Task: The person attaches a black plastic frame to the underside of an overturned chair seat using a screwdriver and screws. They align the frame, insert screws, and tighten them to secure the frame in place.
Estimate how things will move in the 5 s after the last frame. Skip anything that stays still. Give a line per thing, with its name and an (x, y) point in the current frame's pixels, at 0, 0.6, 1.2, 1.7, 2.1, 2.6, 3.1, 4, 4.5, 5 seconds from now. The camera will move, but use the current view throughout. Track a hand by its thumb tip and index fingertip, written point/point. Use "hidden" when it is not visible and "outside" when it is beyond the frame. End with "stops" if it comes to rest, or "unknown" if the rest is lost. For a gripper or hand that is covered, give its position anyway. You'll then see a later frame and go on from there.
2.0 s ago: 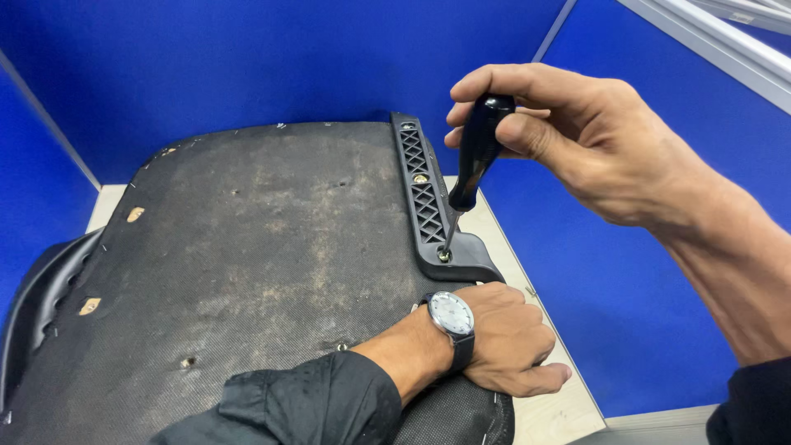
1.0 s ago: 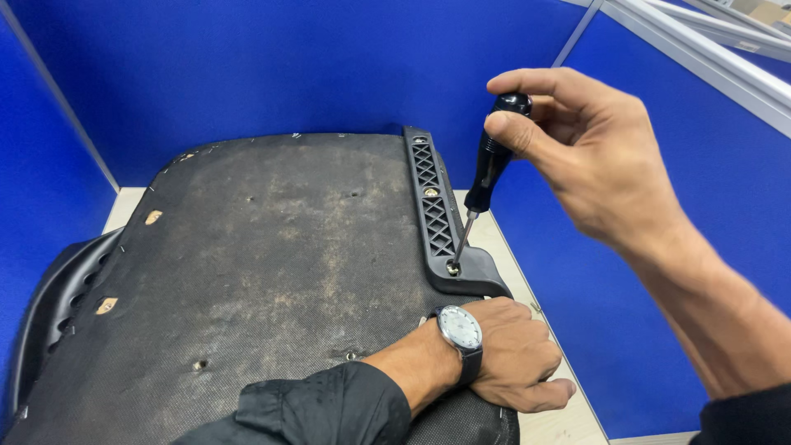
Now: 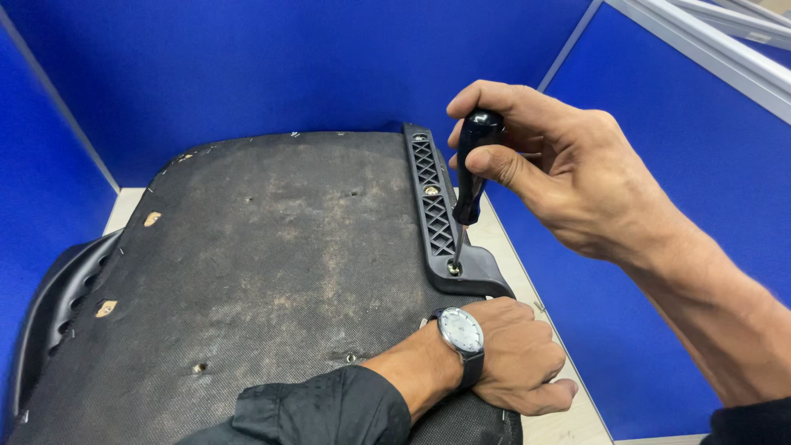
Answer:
black-handled screwdriver: (470, 192) (479, 185) (469, 192) (474, 193) (474, 185) (556, 269) (548, 318) (537, 309) (535, 317) (561, 316)
black chair seat: (282, 297) (282, 297) (282, 297) (282, 297) (282, 297) (282, 297) (328, 285) (318, 283) (315, 281) (321, 261)
black plastic armrest frame: (442, 235) (442, 235) (442, 235) (442, 235) (442, 235) (442, 235) (464, 229) (458, 227) (454, 223) (475, 218)
left hand: (571, 391)/(513, 376) (562, 383)/(510, 370) (562, 386)/(508, 375) (567, 387)/(516, 375) (565, 378)/(516, 369) (534, 378)/(518, 362) (247, 232)/(216, 211) (168, 239)/(134, 255) (173, 242)/(147, 272) (184, 235)/(181, 262)
right hand: (469, 162)/(451, 112) (480, 131)/(491, 91) (481, 164)/(455, 113) (471, 151)/(467, 105) (471, 133)/(476, 85) (532, 182)/(528, 176) (469, 237)/(475, 267) (472, 238)/(473, 252) (484, 237)/(474, 254) (513, 232)/(496, 241)

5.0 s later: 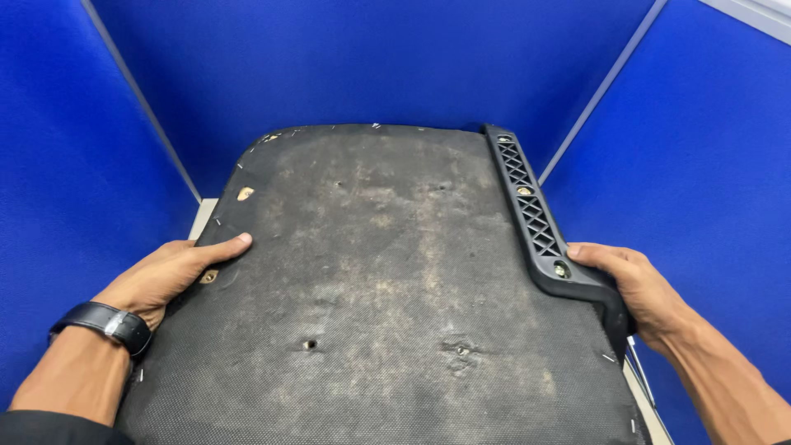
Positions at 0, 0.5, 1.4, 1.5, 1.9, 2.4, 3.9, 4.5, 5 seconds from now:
black-handled screwdriver: (630, 346) (567, 310) (437, 236) (418, 239) (370, 245) (370, 250) (228, 216) (226, 212) (228, 206)
black chair seat: (386, 279) (346, 280) (211, 293) (209, 294) (229, 286) (206, 299) (208, 289) (218, 278) (153, 281)
black plastic armrest frame: (154, 276) (154, 276) (154, 276) (154, 276) (154, 276) (154, 276) (154, 276) (154, 276) (140, 332)
black plastic armrest frame: (544, 237) (540, 227) (388, 238) (368, 238) (360, 239) (350, 255) (367, 236) (384, 222) (384, 222)
left hand: (243, 239)/(237, 265) (211, 239)/(234, 250) (211, 253)/(237, 247) (208, 255)/(237, 240) (206, 258)/(232, 228) (212, 258)/(233, 224) (204, 253)/(216, 254) (193, 260)/(223, 236) (122, 303)/(105, 280)
right hand: (577, 251)/(554, 259) (583, 237)/(566, 243) (390, 253)/(382, 219) (365, 258)/(357, 223) (301, 247)/(307, 229) (298, 242)/(311, 232) (145, 267)/(177, 241) (143, 274)/(204, 250) (142, 272)/(202, 239)

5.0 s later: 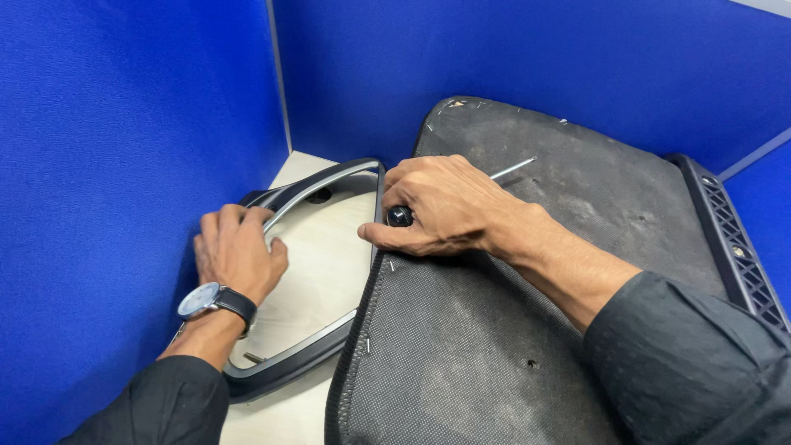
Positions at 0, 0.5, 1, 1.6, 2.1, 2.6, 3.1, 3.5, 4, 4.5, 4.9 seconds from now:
black-handled screwdriver: (455, 193) (457, 194) (455, 197) (462, 194) (470, 196) (465, 199) (469, 200) (473, 213) (524, 220) (542, 215) (550, 217)
black chair seat: (562, 294) (559, 299) (559, 302) (571, 306) (582, 312) (578, 312) (582, 313) (579, 312) (561, 312) (552, 302) (555, 305)
black plastic armrest frame: (266, 272) (262, 281) (265, 282) (321, 235) (306, 227) (363, 241) (361, 237) (359, 240) (408, 250) (443, 247) (450, 249)
left hand: (275, 243)/(264, 217) (297, 262)/(282, 234) (371, 286)/(360, 282) (346, 247)/(336, 244) (307, 193)/(316, 205) (342, 210)/(359, 216) (337, 207)/(367, 194) (340, 211)/(351, 211) (370, 225)/(389, 208) (399, 233)/(382, 191) (409, 243)/(379, 183)
right hand: (366, 235)/(400, 213) (368, 232)/(398, 218) (363, 234)/(391, 219) (364, 233)/(396, 214) (373, 233)/(414, 225) (371, 239)/(393, 223) (375, 246)/(383, 224) (387, 251)/(386, 217) (443, 217)/(478, 224) (459, 204)/(495, 212) (451, 180)/(474, 177)

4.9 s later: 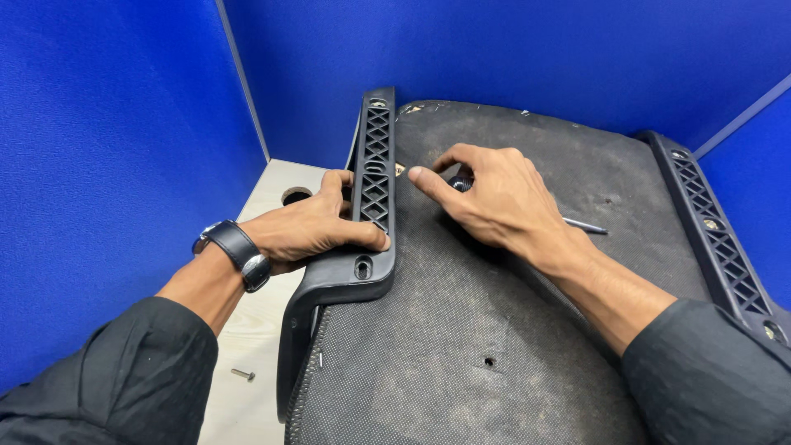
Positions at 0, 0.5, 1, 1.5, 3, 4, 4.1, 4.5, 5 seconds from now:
black-handled screwdriver: (519, 204) (441, 185) (435, 181) (438, 174) (455, 178) (455, 206) (456, 206) (459, 209) (469, 224)
black chair seat: (529, 288) (529, 288) (529, 288) (534, 290) (538, 298) (540, 297) (540, 299) (543, 302) (561, 316)
black plastic armrest frame: (363, 232) (370, 234) (374, 235) (381, 237) (398, 240) (401, 252) (403, 253) (407, 255) (384, 258)
left hand: (383, 242)/(354, 187) (400, 245)/(367, 187) (418, 249)/(348, 177) (372, 188)/(373, 213) (374, 171)/(402, 198) (375, 188)/(397, 200) (377, 186)/(397, 199) (383, 170)/(398, 198) (377, 161)/(416, 180)
right hand: (419, 177)/(445, 172) (370, 177)/(413, 161) (356, 175)/(418, 133) (370, 168)/(423, 134) (386, 166)/(431, 141) (380, 188)/(425, 164) (383, 189)/(427, 171) (387, 194)/(427, 167) (372, 198)/(410, 185)

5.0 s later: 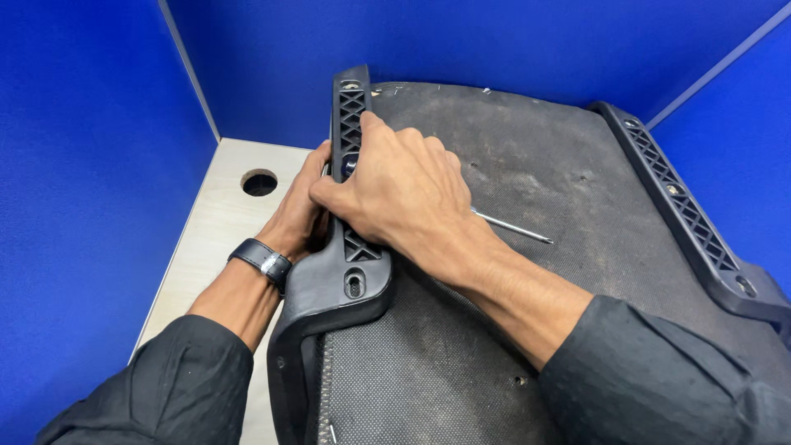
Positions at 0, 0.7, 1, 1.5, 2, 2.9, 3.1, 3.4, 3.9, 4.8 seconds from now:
black-handled screwdriver: (433, 198) (439, 200) (433, 194) (448, 199) (450, 229) (439, 236) (439, 237) (442, 235) (445, 182) (460, 198)
black chair seat: (529, 284) (514, 276) (509, 275) (506, 273) (502, 275) (500, 268) stops
black plastic armrest frame: (349, 241) (359, 234) (355, 230) (353, 224) (348, 226) (339, 234) (339, 234) (339, 232) (340, 227) (347, 217)
left hand: (333, 138)/(376, 156) (338, 126)/(372, 155) (334, 124)/(369, 149) (336, 121)/(367, 148) (334, 125)/(367, 146) (333, 126)/(370, 155) (333, 124)/(370, 154) (361, 146)/(371, 170) (362, 144)/(374, 166) (370, 139)/(382, 161)
right hand: (328, 178)/(369, 161) (336, 169)/(380, 149) (327, 171)/(372, 152) (399, 234)/(354, 159) (377, 274)/(351, 213) (372, 281)/(342, 219) (370, 281)/(340, 220) (378, 279)/(343, 218) (381, 199)/(371, 155) (352, 210)/(381, 148)

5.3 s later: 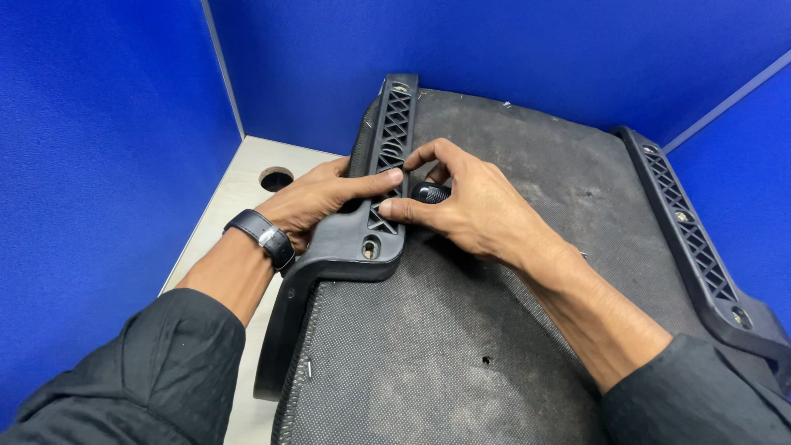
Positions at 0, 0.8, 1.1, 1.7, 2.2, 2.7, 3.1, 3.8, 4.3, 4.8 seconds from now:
left hand: (394, 176)/(394, 180) (393, 193)/(362, 126) (398, 197)/(366, 128) (396, 196)/(359, 127) (396, 190)/(332, 142) (391, 186)/(334, 139) (388, 200)/(348, 129) (382, 204)/(365, 141) stops
right hand: (385, 210)/(415, 168) (407, 234)/(412, 198) (411, 235)/(416, 201) (422, 204)/(417, 169) (408, 175)/(403, 151) (401, 206)/(398, 185) (363, 282)/(356, 261) (238, 438)/(226, 412) outside/(183, 424) (208, 392)/(192, 372)

